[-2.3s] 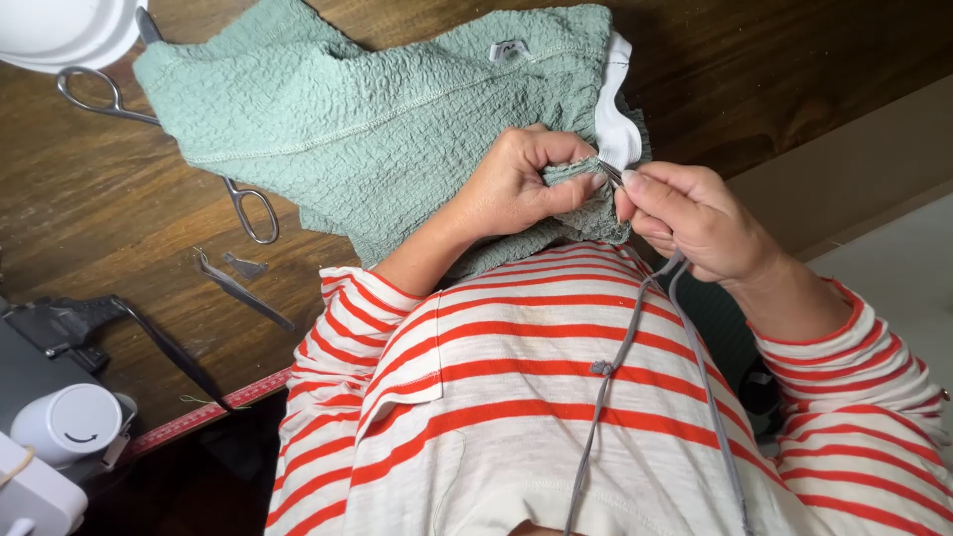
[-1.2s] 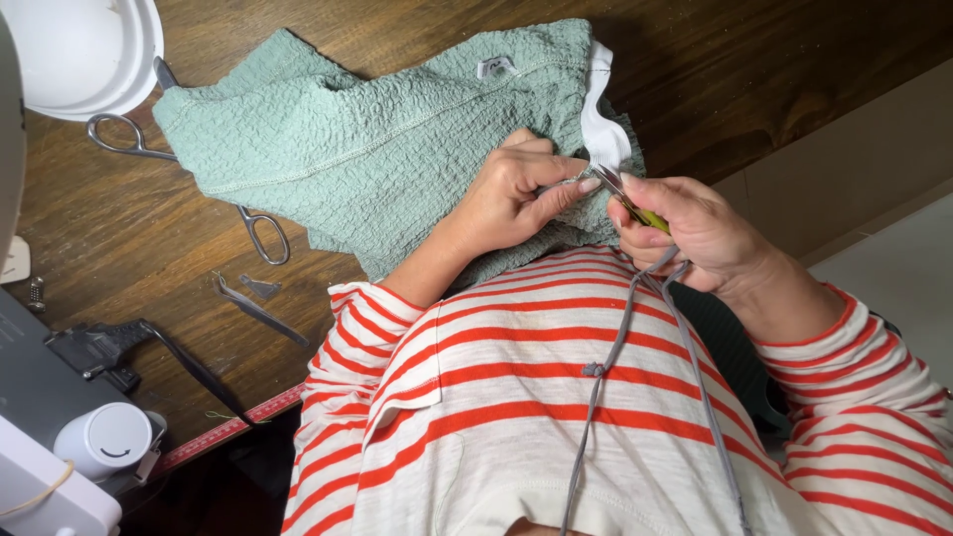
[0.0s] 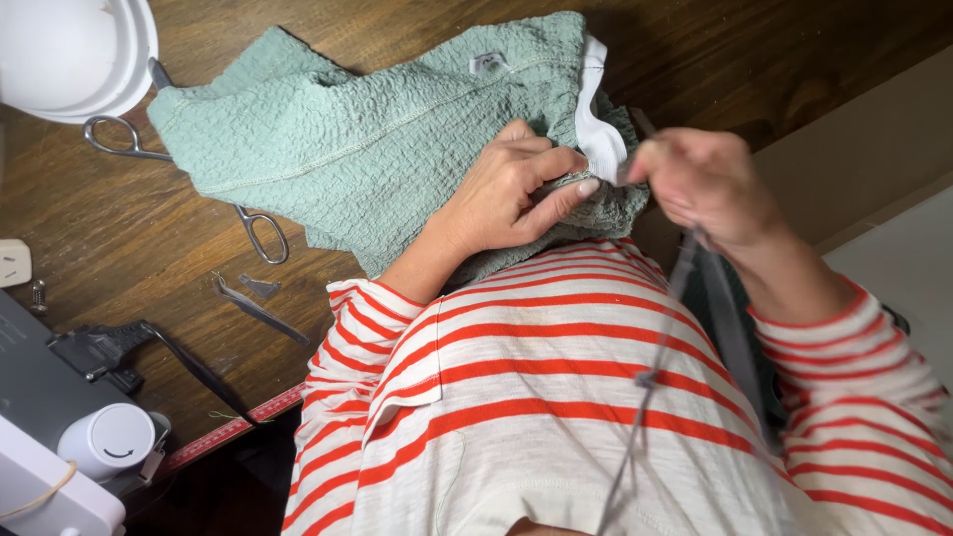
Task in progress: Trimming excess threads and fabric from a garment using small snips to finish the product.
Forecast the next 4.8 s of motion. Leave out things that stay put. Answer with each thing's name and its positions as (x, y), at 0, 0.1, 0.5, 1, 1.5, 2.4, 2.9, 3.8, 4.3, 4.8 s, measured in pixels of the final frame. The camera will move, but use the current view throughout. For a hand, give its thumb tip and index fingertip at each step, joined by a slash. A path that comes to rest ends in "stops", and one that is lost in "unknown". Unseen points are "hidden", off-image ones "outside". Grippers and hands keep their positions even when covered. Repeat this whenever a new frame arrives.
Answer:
small yellow-green thread snips on a gray cord: (655, 149) (640, 146) (681, 83) (659, 116) (661, 128) (632, 204) (632, 200) (623, 195) (627, 202) (618, 210)
left hand: (591, 189)/(585, 177) (590, 182)/(580, 182) (569, 172)/(559, 172) (584, 184)/(586, 180) (570, 170)/(578, 175) (578, 181)/(576, 187) (581, 182)/(580, 188) (582, 178)/(583, 173) stops
right hand: (652, 147)/(635, 176) (575, 154)/(591, 171) (637, 76)/(640, 110) (624, 99)/(622, 126) (634, 104)/(629, 124) (634, 181)/(602, 215) (633, 181)/(615, 224) (615, 171)/(610, 214) (620, 169)/(610, 222) (609, 173)/(608, 225)

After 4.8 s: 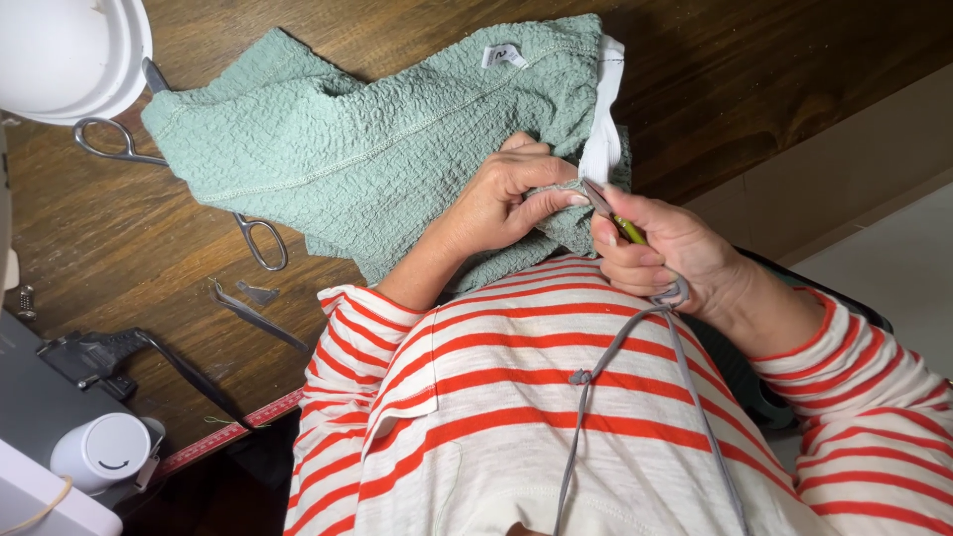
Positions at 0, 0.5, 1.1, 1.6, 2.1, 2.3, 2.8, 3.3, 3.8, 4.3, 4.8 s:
mint green crinkled garment with white elastic: (414, 150) (418, 151) (417, 151) (416, 150) (423, 162) (418, 167) (400, 158) (393, 157) (389, 158) (393, 158) (396, 155)
small yellow-green thread snips on a gray cord: (621, 223) (630, 227) (620, 218) (668, 203) (680, 149) (656, 143) (593, 165) (590, 229) (591, 204) (595, 209) (601, 212)
left hand: (585, 198)/(592, 188) (587, 194)/(599, 185) (582, 186)/(598, 174) (579, 184)/(592, 178) (567, 207)/(548, 210) (553, 189)/(524, 214) (542, 190)/(538, 197) (538, 182)/(539, 185) (534, 188)/(544, 187) (544, 194)/(556, 193) (547, 197)/(565, 191)
right hand: (614, 186)/(611, 238) (623, 188)/(614, 243) (616, 175)/(598, 230) (673, 159)/(636, 194) (634, 116)/(655, 155) (608, 122)/(638, 151) (567, 132)/(579, 146) (588, 216)/(569, 228) (592, 171)/(584, 225) (594, 179)/(585, 232) (583, 183)/(585, 231)

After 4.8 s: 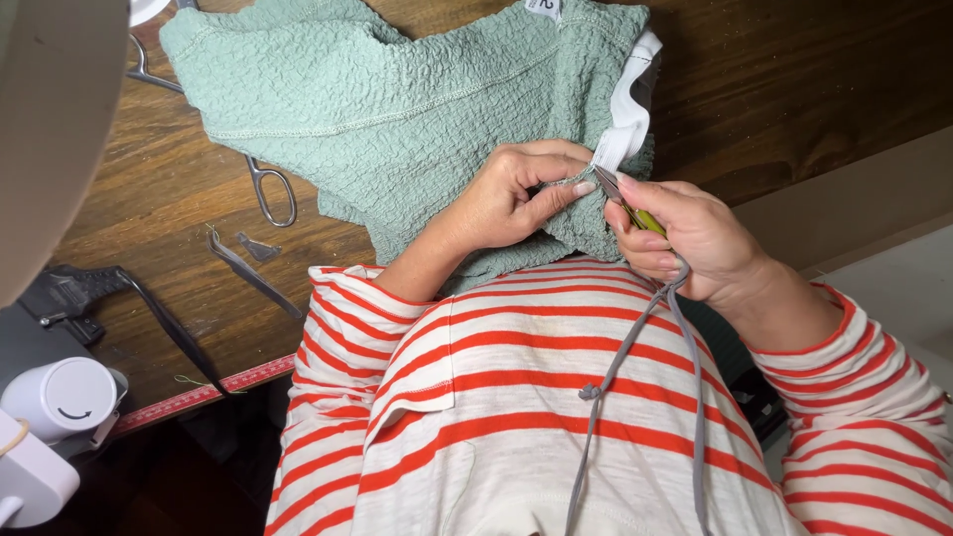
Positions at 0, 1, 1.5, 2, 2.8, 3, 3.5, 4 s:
small yellow-green thread snips on a gray cord: (636, 211) (641, 221) (634, 219) (633, 222) (653, 222) (655, 169) (702, 118) (676, 150)
left hand: (590, 186)/(609, 182) (591, 184)/(608, 182) (592, 186)/(611, 184) (590, 183)/(606, 186) (593, 190)/(607, 192) (598, 198)/(606, 195) (588, 202)/(593, 199) (591, 204)/(582, 204)
right hand: (622, 179)/(617, 228) (634, 191)/(625, 241) (627, 183)/(616, 234) (631, 189)/(617, 238) (645, 174)/(628, 221) (607, 167)/(618, 159) (664, 99)/(677, 132) (652, 123)/(663, 145)

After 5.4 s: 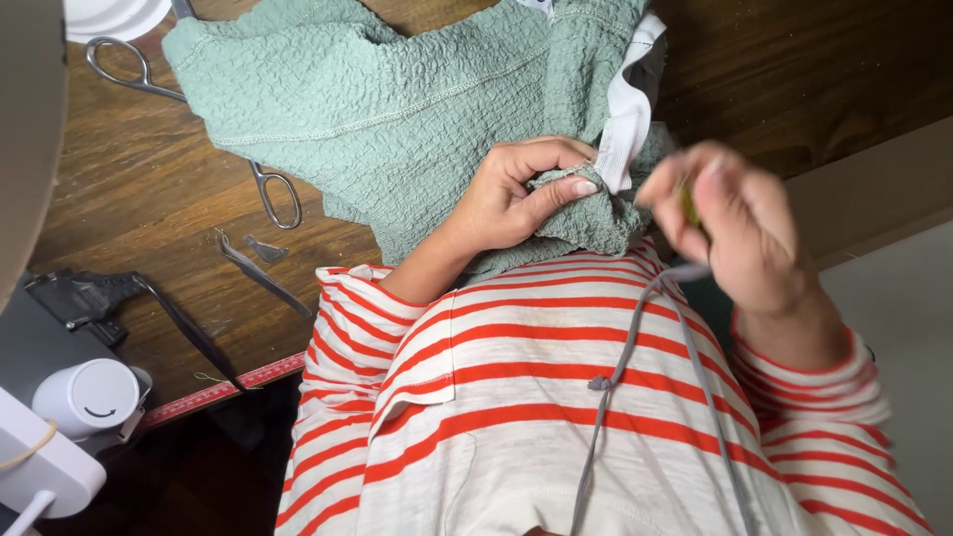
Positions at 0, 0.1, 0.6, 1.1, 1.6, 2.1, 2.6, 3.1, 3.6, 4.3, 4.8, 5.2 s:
small yellow-green thread snips on a gray cord: (685, 197) (643, 213) (631, 212) (634, 219) (706, 120) (639, 177) (671, 128) (635, 221) (637, 223) (642, 229) (692, 142) (649, 184)
left hand: (590, 186)/(601, 177) (593, 187)/(604, 178) (597, 184)/(606, 185) (602, 186)/(610, 187) (585, 193)/(589, 185) (591, 205)/(580, 211) (592, 195)/(584, 196) (603, 198)/(594, 202) (604, 201)/(602, 206) (615, 208)/(620, 208) (590, 211)/(590, 209) (609, 204)/(583, 189)
right hand: (708, 173)/(646, 195) (657, 200)/(619, 231) (643, 175)/(614, 226) (633, 175)/(613, 226) (661, 98)/(664, 148) (600, 153)/(622, 169) (631, 114)/(651, 144) (648, 193)/(642, 261) (652, 198)/(633, 261) (633, 190)/(624, 244) (638, 128)/(663, 140) (609, 145)/(632, 173)

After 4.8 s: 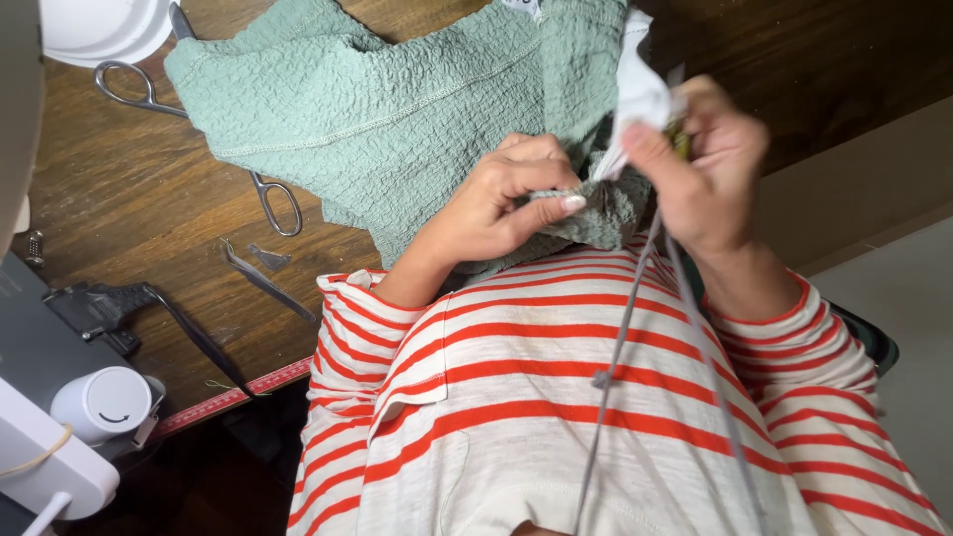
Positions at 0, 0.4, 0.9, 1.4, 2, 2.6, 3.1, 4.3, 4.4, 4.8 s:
small yellow-green thread snips on a gray cord: (679, 134) (637, 177) (621, 199) (639, 179) (663, 140) (621, 220) (621, 229) (630, 228) (629, 227) (662, 224)
left hand: (578, 206)/(579, 205) (598, 199)/(574, 186) (578, 207)/(557, 199) (569, 205)/(556, 209) (573, 199)/(582, 195) (583, 206)/(588, 199) (587, 202)/(590, 194) (596, 196)/(601, 187) stops
right hand: (625, 123)/(650, 133) (596, 140)/(620, 167) (575, 157)/(604, 173) (596, 144)/(610, 168) (635, 118)/(641, 130) (631, 206)/(618, 259) (621, 196)/(602, 245) (622, 191)/(605, 239) (619, 189)/(605, 237) (641, 197)/(633, 216)

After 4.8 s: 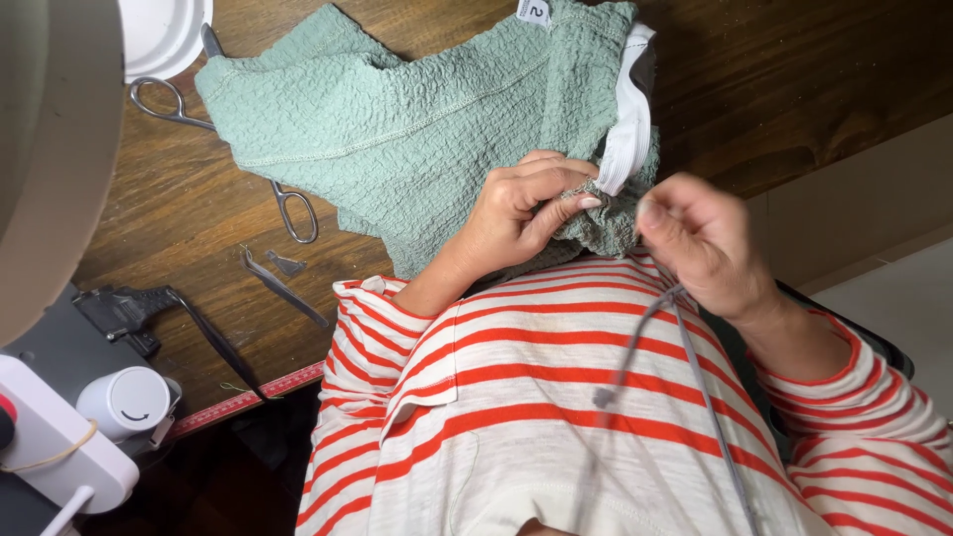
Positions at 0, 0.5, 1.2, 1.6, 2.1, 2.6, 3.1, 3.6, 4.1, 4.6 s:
mint green crinkled garment with white elastic: (453, 131) (456, 136) (417, 156) (427, 148) (420, 140) (426, 137) (421, 137) (422, 137) (430, 138) (434, 140)
small yellow-green thread snips on a gray cord: (666, 231) (671, 139) (530, 151) (583, 154) (592, 132) (606, 126) (649, 135) (611, 219) (616, 229) (615, 227)
left hand: (599, 200)/(603, 190) (582, 207)/(575, 208) (492, 206)/(410, 207) (541, 181)/(535, 186) (537, 178)/(543, 170) (548, 181)/(557, 174) (544, 189)/(562, 183) (565, 189)/(571, 187) (573, 189)/(578, 188) (578, 188)/(586, 187)
right hand: (645, 205)/(638, 224) (629, 122)/(647, 150) (482, 124)/(504, 123) (556, 132)/(574, 153) (562, 116)/(565, 130) (573, 112)/(595, 140) (611, 116)/(605, 115) (615, 192)/(589, 224) (604, 193)/(579, 224) (606, 193)/(589, 230)

